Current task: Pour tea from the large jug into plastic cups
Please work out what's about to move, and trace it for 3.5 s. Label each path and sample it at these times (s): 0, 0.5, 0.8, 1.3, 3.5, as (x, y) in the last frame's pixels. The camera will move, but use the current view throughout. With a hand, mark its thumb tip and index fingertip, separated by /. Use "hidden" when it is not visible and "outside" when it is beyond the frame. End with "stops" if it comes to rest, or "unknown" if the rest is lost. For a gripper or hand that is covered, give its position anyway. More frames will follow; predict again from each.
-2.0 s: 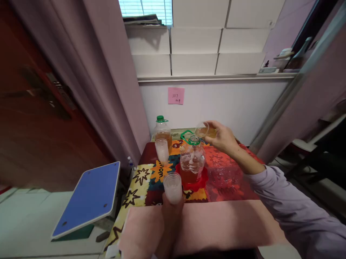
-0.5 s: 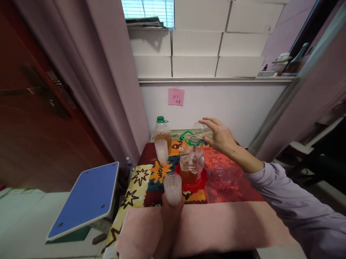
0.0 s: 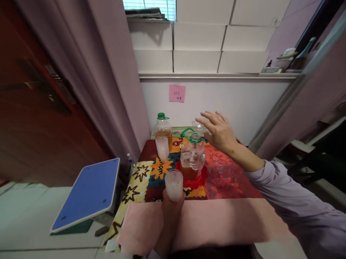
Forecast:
stack of clear plastic cups: (174, 186) (185, 188) (185, 189) (174, 185) hidden
clear plastic cup: (200, 127) (200, 167) (190, 182) hidden hidden
clear plastic cup: hidden hidden hidden (202, 143) (207, 129)
left hand: (182, 194)/(171, 184) (188, 199)/(178, 188) (188, 197)/(179, 190) (182, 193)/(169, 183) unknown
right hand: (207, 131)/(194, 120) (195, 179)/(201, 154) (189, 193)/(190, 170) (214, 147)/(219, 142) (205, 136)/(202, 122)

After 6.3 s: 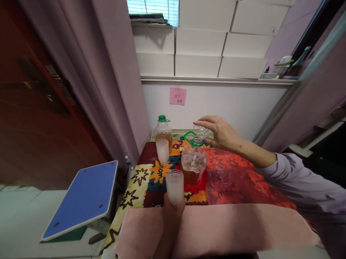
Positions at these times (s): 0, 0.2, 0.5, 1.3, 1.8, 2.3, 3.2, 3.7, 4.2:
stack of clear plastic cups: hidden (176, 188) (185, 191) (197, 198) (203, 203) (160, 159) (161, 163) stops
clear plastic cup: (202, 131) (200, 129) (215, 159) hidden hidden hidden hidden hidden hidden
right hand: (207, 137)/(192, 124) (206, 136)/(195, 122) (212, 162)/(219, 141) (209, 199)/(205, 179) (212, 207)/(212, 183) (229, 202)/(227, 191) (226, 209)/(223, 199) (200, 176)/(205, 162) (190, 175)/(201, 159)

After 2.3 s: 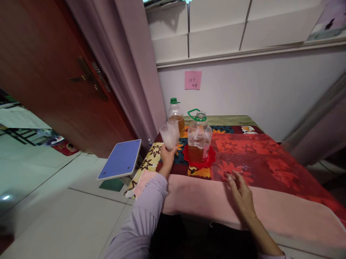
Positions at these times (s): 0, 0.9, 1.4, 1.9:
left hand: (176, 147)/(170, 144) (177, 153)/(168, 150) (195, 148)/(187, 139) (198, 143)/(192, 130)
right hand: (229, 178)/(231, 170) (225, 184)/(225, 177) (202, 151)/(211, 142) (195, 152)/(208, 139)

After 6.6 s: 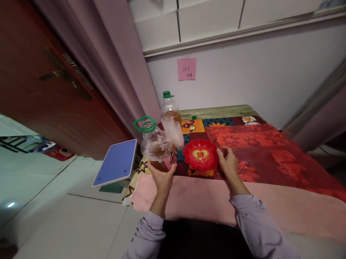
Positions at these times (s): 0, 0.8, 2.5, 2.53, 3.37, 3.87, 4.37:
right hand: (219, 149)/(221, 148) (175, 146)/(181, 134) unknown

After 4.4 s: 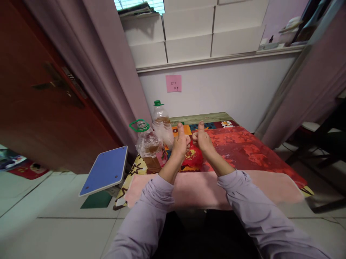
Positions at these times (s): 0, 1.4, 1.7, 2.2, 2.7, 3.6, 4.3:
left hand: (178, 122)/(186, 144) (181, 132)/(184, 151) (191, 180)/(188, 188) (190, 184)/(190, 188) (190, 185)/(191, 189) (190, 185)/(190, 188) (188, 187)/(189, 188)
right hand: (202, 122)/(198, 141) (198, 130)/(198, 148) (193, 175)/(198, 184) (194, 178)/(197, 184) stops

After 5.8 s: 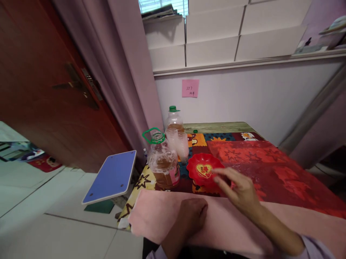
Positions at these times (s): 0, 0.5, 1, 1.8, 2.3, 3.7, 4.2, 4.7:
clear plastic cup: hidden hidden (179, 137) (198, 147) (213, 170) (235, 164) stops
red scalloped plastic bowl: (204, 170) (204, 170) (204, 170) (204, 170) (204, 170) (206, 167) (214, 163) (209, 167)
left hand: (203, 210)/(205, 214) (204, 210)/(205, 213) (204, 211)/(205, 214) (204, 207)/(206, 211) (203, 207)/(205, 211) (202, 177)/(193, 168) (207, 174)/(199, 163) (200, 177)/(194, 167)
right hand: (216, 179)/(211, 174) (183, 145)/(179, 140) (184, 140)/(184, 142) (202, 144)/(201, 144) (209, 169)/(205, 162) (225, 169)/(224, 172) (234, 167)/(233, 170) (226, 171)/(226, 173)

